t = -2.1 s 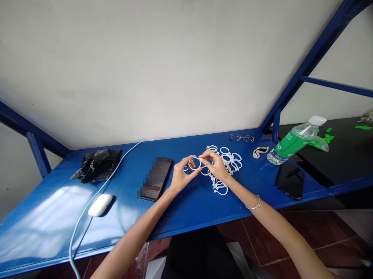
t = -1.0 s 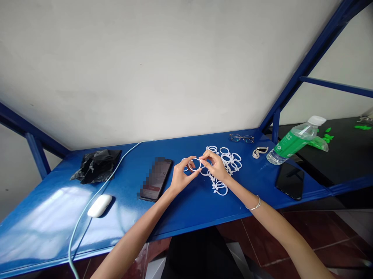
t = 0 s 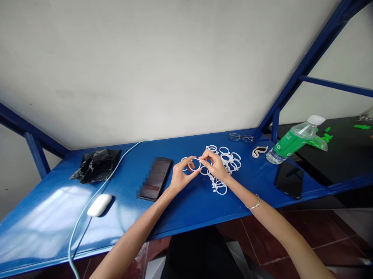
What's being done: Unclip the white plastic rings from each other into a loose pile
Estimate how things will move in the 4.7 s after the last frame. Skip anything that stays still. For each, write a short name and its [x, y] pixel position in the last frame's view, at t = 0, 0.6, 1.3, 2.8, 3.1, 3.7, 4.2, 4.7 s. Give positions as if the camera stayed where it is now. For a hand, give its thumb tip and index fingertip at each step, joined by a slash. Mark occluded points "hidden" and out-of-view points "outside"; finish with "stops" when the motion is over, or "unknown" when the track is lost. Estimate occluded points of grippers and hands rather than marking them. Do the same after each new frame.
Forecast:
white plastic ring: [195, 164] [194, 164] [192, 163] [187, 164] [187, 163] stops
white plastic ring: [212, 149] [212, 149] [212, 149] [211, 149] [213, 149] [193, 152] [190, 157] [194, 161]
left hand: [201, 168]/[197, 158] [200, 168]/[198, 159] [196, 166]/[195, 156] [188, 165]/[187, 158] [188, 166]/[186, 156] [191, 162]/[190, 151] [194, 163]/[192, 151] [196, 164]/[197, 156]
right hand: [200, 159]/[201, 162] [200, 159]/[201, 162] [198, 159]/[197, 160] [212, 153]/[209, 154] [212, 154]/[210, 155] [200, 158]/[192, 158] [197, 162]/[190, 164] [196, 163]/[193, 165]

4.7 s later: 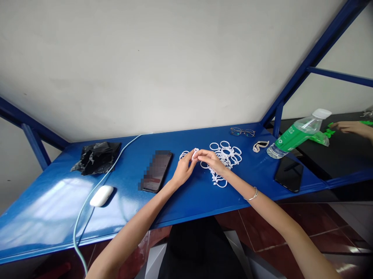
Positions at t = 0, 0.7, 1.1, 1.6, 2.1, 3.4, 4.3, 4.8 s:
left hand: [197, 158]/[198, 149] [193, 154]/[198, 155] [193, 154]/[196, 161] [195, 156]/[196, 163] [199, 159]/[199, 160] stops
right hand: [197, 157]/[194, 158] [200, 149]/[200, 157] [198, 152]/[200, 162] stops

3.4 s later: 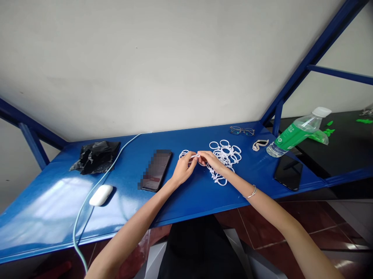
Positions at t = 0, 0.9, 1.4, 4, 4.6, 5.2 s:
left hand: [198, 157]/[199, 157] [193, 154]/[197, 159] [194, 155]/[197, 159] [194, 153]/[197, 155] [192, 152]/[194, 161] [201, 162]/[197, 152]
right hand: [197, 151]/[201, 161] [197, 152]/[200, 161] [197, 152]/[200, 161] [205, 164]/[191, 169] [199, 158]/[195, 155] [200, 154]/[197, 154]

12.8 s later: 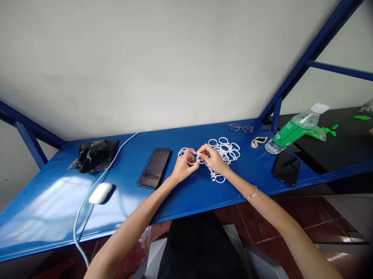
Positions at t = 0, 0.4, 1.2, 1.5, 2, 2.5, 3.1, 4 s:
left hand: [200, 160]/[196, 155] [200, 160]/[196, 155] [200, 160]/[196, 154] [199, 158]/[196, 150] [198, 155]/[196, 147] [200, 155]/[196, 148] [201, 157]/[195, 152] [202, 158]/[195, 152]

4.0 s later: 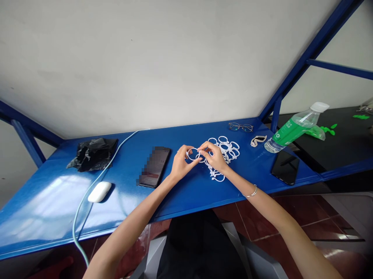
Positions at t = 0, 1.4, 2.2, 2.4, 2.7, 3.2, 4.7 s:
left hand: [201, 157]/[194, 151] [200, 155]/[195, 148] [199, 156]/[196, 145] [199, 156]/[196, 145] [199, 155]/[196, 143] [196, 152]/[196, 151] [195, 152]/[196, 151]

